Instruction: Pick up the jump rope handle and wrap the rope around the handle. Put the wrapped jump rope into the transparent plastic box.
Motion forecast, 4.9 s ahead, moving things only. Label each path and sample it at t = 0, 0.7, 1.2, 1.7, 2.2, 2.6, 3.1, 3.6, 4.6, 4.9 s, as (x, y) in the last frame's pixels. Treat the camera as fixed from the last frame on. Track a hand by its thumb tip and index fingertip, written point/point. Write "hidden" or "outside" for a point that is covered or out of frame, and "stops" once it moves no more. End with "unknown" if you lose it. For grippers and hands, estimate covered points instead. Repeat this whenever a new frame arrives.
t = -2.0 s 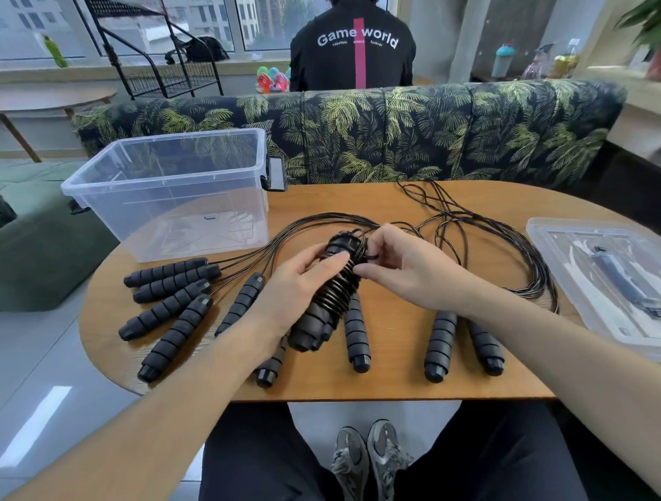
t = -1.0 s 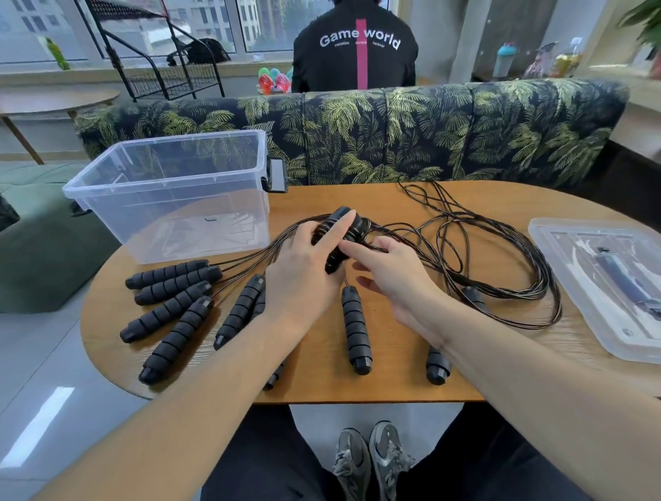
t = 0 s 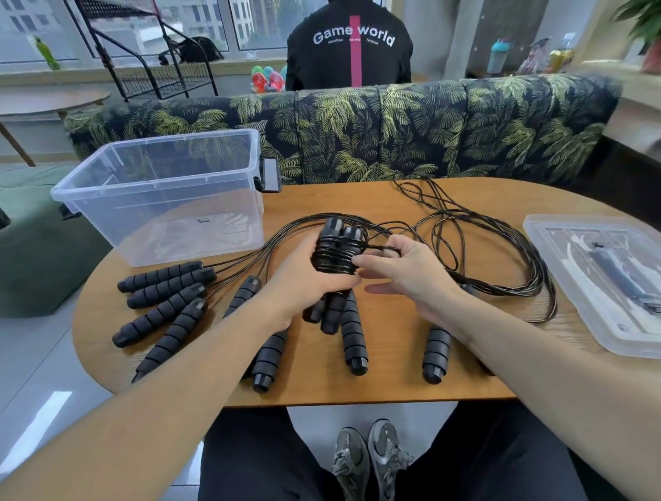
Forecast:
black jump rope with foam handles: (336, 267) (396, 260) (510, 254) (617, 279) (627, 289) stops
black jump rope with foam handles: (449, 346) (449, 346) (449, 346) (449, 346) (449, 346) (449, 346) (456, 334) (454, 331) (361, 315) (348, 294)
left hand: (361, 282)/(348, 237) (409, 259)/(396, 234) (519, 246)/(507, 246) (610, 283)/(604, 273) (567, 270)/(565, 260) (454, 277)/(439, 274) (456, 329)/(435, 293) (434, 307)/(413, 283) (387, 322)/(390, 309) (378, 309)/(385, 253)
right hand: (355, 261)/(375, 258) (417, 251)/(419, 237) (519, 267)/(519, 238) (638, 283)/(631, 268) (644, 272)/(628, 255) (510, 280)/(501, 271) (468, 300)/(472, 279) (464, 308)/(483, 289) (424, 293)/(417, 237) (419, 262)/(418, 276)

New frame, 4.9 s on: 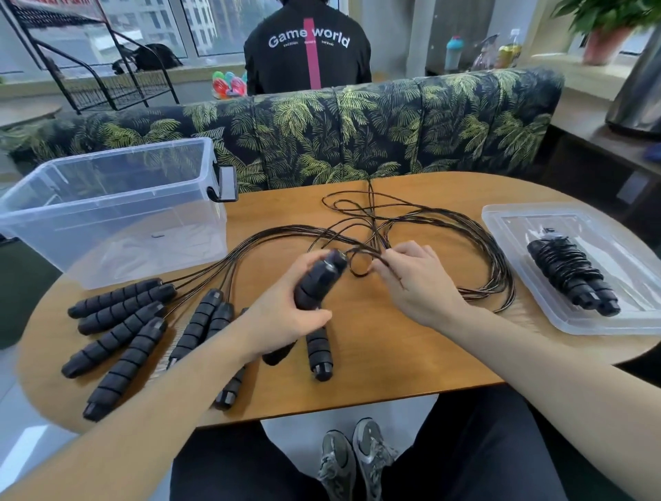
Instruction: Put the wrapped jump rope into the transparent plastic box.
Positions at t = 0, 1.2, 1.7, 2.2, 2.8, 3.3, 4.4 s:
black jump rope with foam handles: (310, 300) (248, 280) (335, 306) (268, 280) (307, 299) (234, 278) (192, 275)
left hand: (336, 312)/(339, 256) (260, 251)/(270, 250) (353, 294)/(356, 291) (275, 254)/(280, 261) (322, 287)/(334, 279) (237, 252)/(242, 261) (196, 250)/(209, 257)
right hand: (375, 261)/(378, 274) (372, 283)/(382, 299) (339, 231)/(341, 244) (356, 294)/(355, 293) (329, 275)/(334, 287) (354, 299)/(359, 305) (369, 301)/(372, 306)

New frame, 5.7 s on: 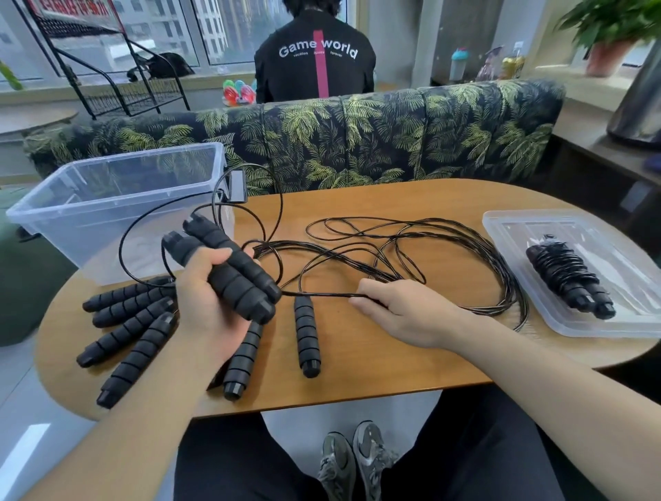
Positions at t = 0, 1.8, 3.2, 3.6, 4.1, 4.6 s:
black jump rope with foam handles: (223, 271) (270, 298) (214, 317) (223, 301) (207, 262) (149, 247)
left hand: (233, 249)/(242, 249) (298, 308)/(295, 283) (219, 324)/(245, 308) (240, 285)/(240, 276) (236, 234)/(238, 247) (182, 233)/(191, 234)
right hand: (352, 300)/(364, 309) (319, 272)/(310, 262) (274, 228)/(276, 249) (277, 219)/(275, 243) (236, 276)/(227, 265) (255, 322)/(248, 302)

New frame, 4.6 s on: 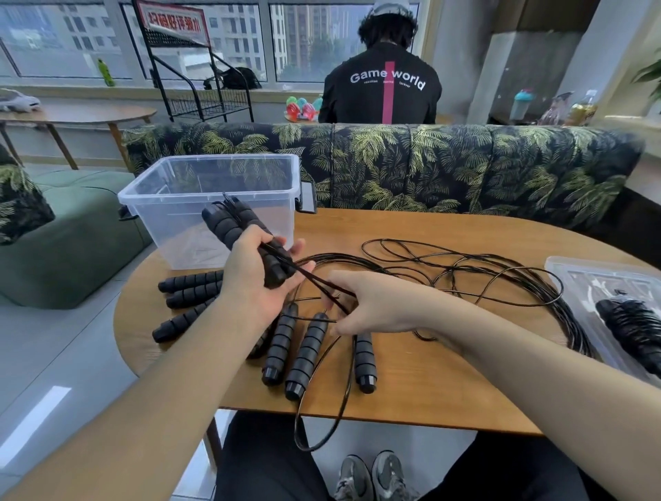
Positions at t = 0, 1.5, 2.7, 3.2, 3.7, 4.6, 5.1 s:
black jump rope with foam handles: (250, 244) (302, 265) (311, 328) (292, 294) (289, 270) (239, 256) (204, 261)
left hand: (276, 235)/(284, 237) (317, 285)/(330, 283) (302, 357)/(313, 291) (276, 305)/(272, 281) (305, 289)/(302, 278) (261, 251)/(267, 251) (224, 253)/(226, 254)
right hand: (332, 328)/(326, 308) (386, 301)/(368, 296) (369, 261)/(367, 252) (322, 296)/(314, 283) (334, 315)/(317, 298) (297, 309)/(344, 240) (348, 291)/(351, 313)

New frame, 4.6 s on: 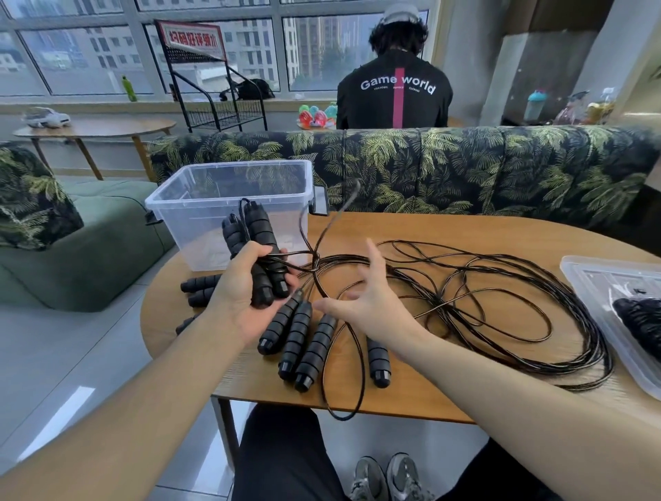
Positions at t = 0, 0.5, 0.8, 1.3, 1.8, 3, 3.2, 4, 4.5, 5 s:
black jump rope with foam handles: (257, 254) (225, 259) (217, 263) (245, 265) (240, 260) (283, 249) (304, 267) (315, 276) (307, 285) (304, 289)
left hand: (277, 249)/(284, 250) (243, 252)/(246, 253) (230, 258)/(242, 261) (264, 271)/(270, 265) (258, 265)/(265, 252) (297, 265)/(318, 257) (306, 293)/(331, 278) (316, 304)/(317, 270) (317, 294)/(322, 275) (301, 255)/(323, 279)
right hand: (312, 304)/(356, 239) (360, 288)/(363, 309) (405, 255)/(413, 271) (385, 268)/(379, 261) (374, 281)/(376, 296) (358, 294)/(352, 299) (380, 283)/(385, 287) (328, 261)/(325, 287) (335, 297)/(338, 325) (333, 305)/(360, 333)

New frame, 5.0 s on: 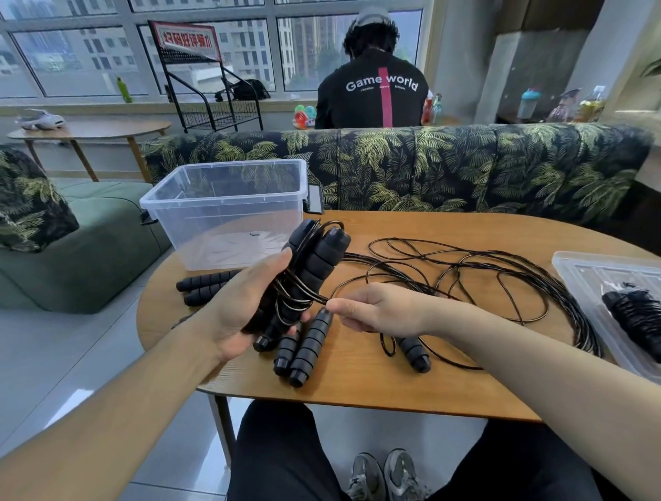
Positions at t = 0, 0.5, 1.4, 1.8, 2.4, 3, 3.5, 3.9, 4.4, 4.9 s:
black jump rope with foam handles: (297, 285) (292, 306) (289, 283) (283, 279) (292, 299) (303, 318) (313, 327) (303, 296) (287, 291) (284, 303)
left hand: (293, 251)/(316, 275) (299, 292)/(309, 294) (299, 287)/(299, 262) (285, 261)/(285, 251) (292, 281)/(300, 274) (312, 311)/(318, 287) (321, 344)/(325, 288) (309, 307)/(305, 285) (293, 261)/(295, 257) (282, 259)/(300, 283)
right hand: (325, 301)/(353, 328) (333, 306)/(355, 317) (313, 282)/(309, 279) (320, 271)/(325, 303) (324, 310)/(349, 328) (341, 305)/(362, 301) (326, 300)/(344, 300) (308, 275)/(324, 299) (323, 283)/(331, 310) (343, 311)/(353, 335)

